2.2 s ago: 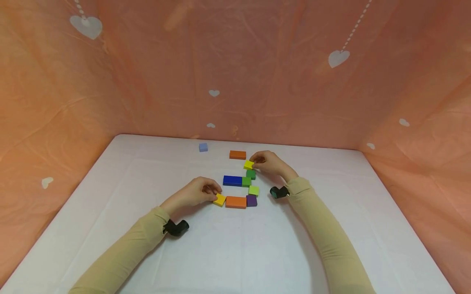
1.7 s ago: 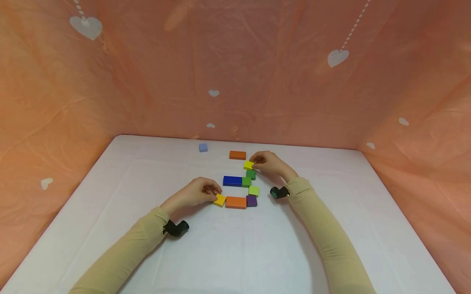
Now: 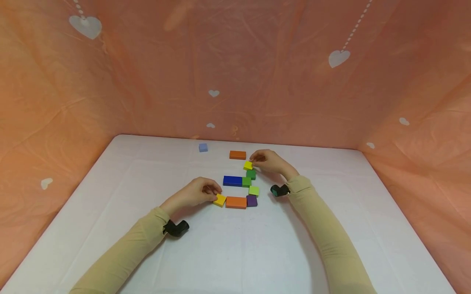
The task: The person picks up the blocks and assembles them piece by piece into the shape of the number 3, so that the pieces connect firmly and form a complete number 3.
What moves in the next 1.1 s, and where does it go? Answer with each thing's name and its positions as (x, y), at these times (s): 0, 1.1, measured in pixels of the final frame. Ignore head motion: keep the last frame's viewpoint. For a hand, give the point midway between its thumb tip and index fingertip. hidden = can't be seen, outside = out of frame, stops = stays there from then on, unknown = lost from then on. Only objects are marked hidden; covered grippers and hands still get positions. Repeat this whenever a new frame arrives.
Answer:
right hand: (248, 163) (243, 151)

